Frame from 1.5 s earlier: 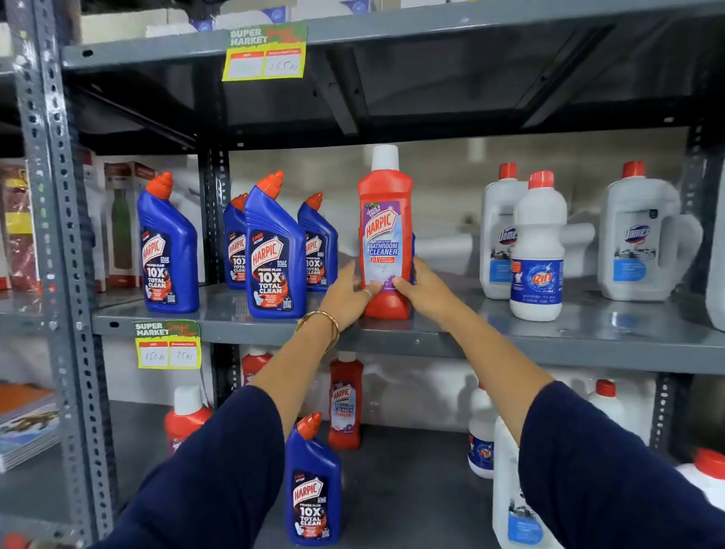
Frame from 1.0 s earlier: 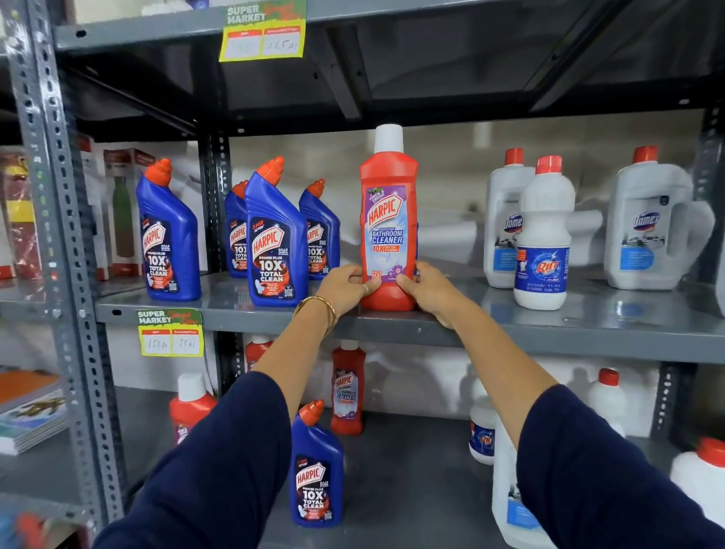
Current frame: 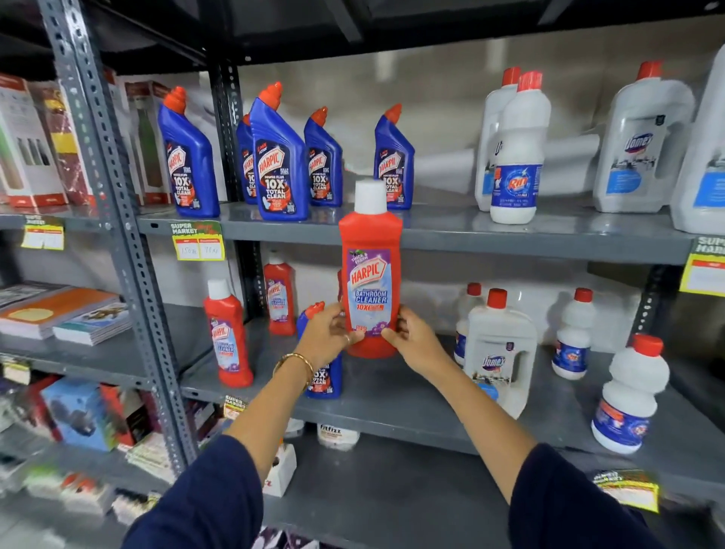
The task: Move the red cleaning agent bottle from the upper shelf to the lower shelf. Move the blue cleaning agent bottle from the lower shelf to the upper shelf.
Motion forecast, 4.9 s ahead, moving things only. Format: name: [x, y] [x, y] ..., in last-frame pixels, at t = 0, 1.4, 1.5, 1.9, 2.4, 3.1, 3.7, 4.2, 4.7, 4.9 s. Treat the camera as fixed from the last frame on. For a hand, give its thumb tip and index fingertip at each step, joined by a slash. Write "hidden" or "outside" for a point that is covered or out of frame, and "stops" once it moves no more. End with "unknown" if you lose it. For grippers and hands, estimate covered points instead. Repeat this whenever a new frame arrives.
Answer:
red Harpic bathroom cleaner bottle: [370, 275] [377, 342] stops
blue Harpic toilet cleaner bottle: [321, 362] [321, 362] [321, 362] [321, 362] [322, 357] [342, 283] [369, 135] [376, 162] stops
left hand: [365, 334]/[361, 310] [340, 379]/[340, 371] [326, 378]/[328, 370] [303, 364]/[299, 356] [310, 368]/[306, 353] [325, 303]/[319, 281] [351, 154]/[339, 141] [364, 172]/[359, 168] [360, 182]/[346, 175] [340, 197]/[330, 194]
right hand: [380, 330]/[383, 311] [387, 375]/[391, 369] [377, 372]/[380, 366] [337, 362]/[346, 351] [329, 367]/[341, 357] [351, 303]/[364, 284] [384, 158]/[392, 139] [384, 169]/[400, 158] [402, 174]/[415, 158] [392, 217]/[398, 210]

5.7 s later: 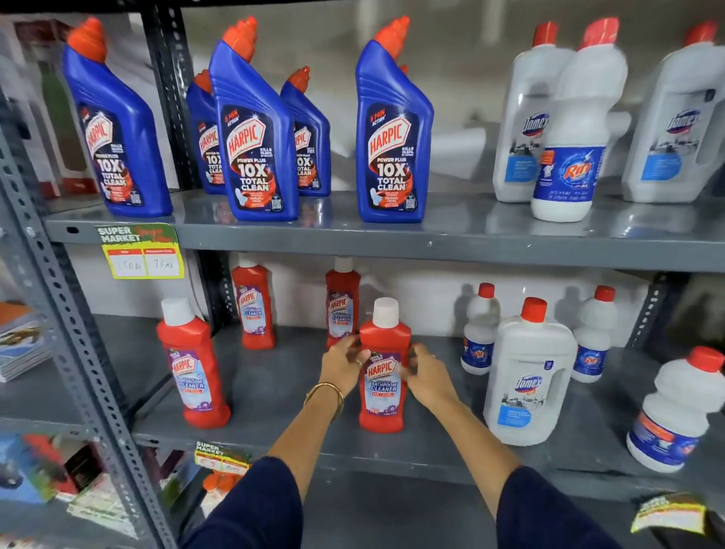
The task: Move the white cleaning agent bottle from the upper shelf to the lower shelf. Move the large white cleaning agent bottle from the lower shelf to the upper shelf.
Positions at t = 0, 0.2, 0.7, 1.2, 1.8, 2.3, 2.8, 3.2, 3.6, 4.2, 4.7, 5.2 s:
red Harpic bathroom cleaner bottle: [383, 369] [356, 363] [334, 358] [356, 355] stops
small white Rin bottle: [579, 125] [579, 125] [579, 125] [579, 125] [579, 125] [574, 130] [578, 132] [598, 131] [518, 298] [450, 383] [439, 380] [445, 381]
left hand: [366, 354]/[365, 341] [339, 349]/[339, 337] [318, 342]/[315, 330] [355, 279]/[344, 272] [515, 169]/[493, 130] [576, 173]/[556, 171] [573, 185]/[547, 182] [583, 212]/[563, 193] [496, 373]/[486, 324] [439, 434]/[441, 402] [432, 423]/[424, 392] [485, 411]/[478, 396]
right hand: [396, 366]/[404, 353] [368, 362]/[376, 345] [346, 357]/[355, 340] [427, 285]/[437, 277] [598, 185]/[623, 145] [563, 181]/[577, 165] [572, 184]/[582, 168] [589, 210]/[600, 178] [509, 370]/[525, 313] [445, 430]/[453, 394] [441, 424]/[449, 392] [557, 403]/[564, 396]

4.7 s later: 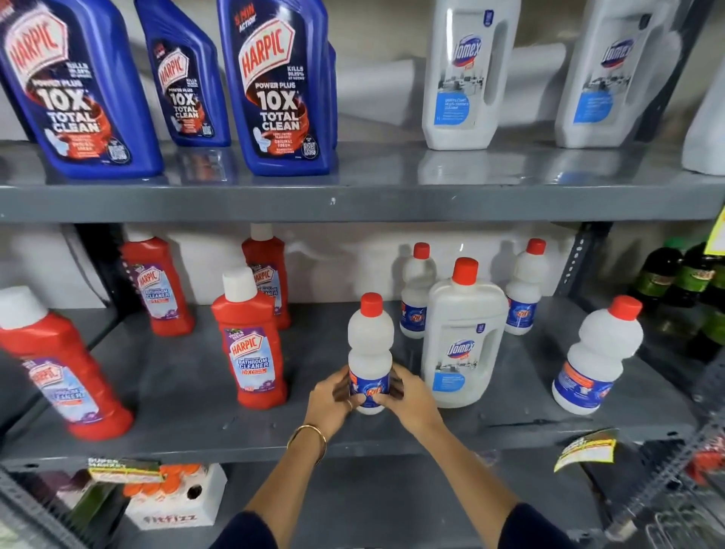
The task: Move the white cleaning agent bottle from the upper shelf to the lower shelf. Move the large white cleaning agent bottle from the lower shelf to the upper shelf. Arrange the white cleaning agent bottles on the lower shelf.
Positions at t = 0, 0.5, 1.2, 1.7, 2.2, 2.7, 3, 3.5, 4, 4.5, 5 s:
large white Domex bottle: [462, 336] [462, 336] [465, 345] [508, 318] outside outside [521, 21] [514, 30] stops
left hand: [365, 400]/[357, 367] [416, 384]/[409, 369] [458, 353]/[441, 334] [502, 329]/[481, 316] outside/[605, 7] outside outside/[499, 17] outside/[488, 31] [395, 124]/[380, 132] [339, 331]/[334, 318] [363, 332]/[383, 359]
right hand: [374, 399]/[383, 364] [488, 366]/[494, 358] [498, 357]/[495, 348] [566, 325]/[557, 310] outside [627, 22]/[638, 51] [583, 33]/[580, 41] [565, 64]/[562, 58] [511, 204]/[506, 199] [405, 326]/[406, 315] [401, 339]/[389, 351]

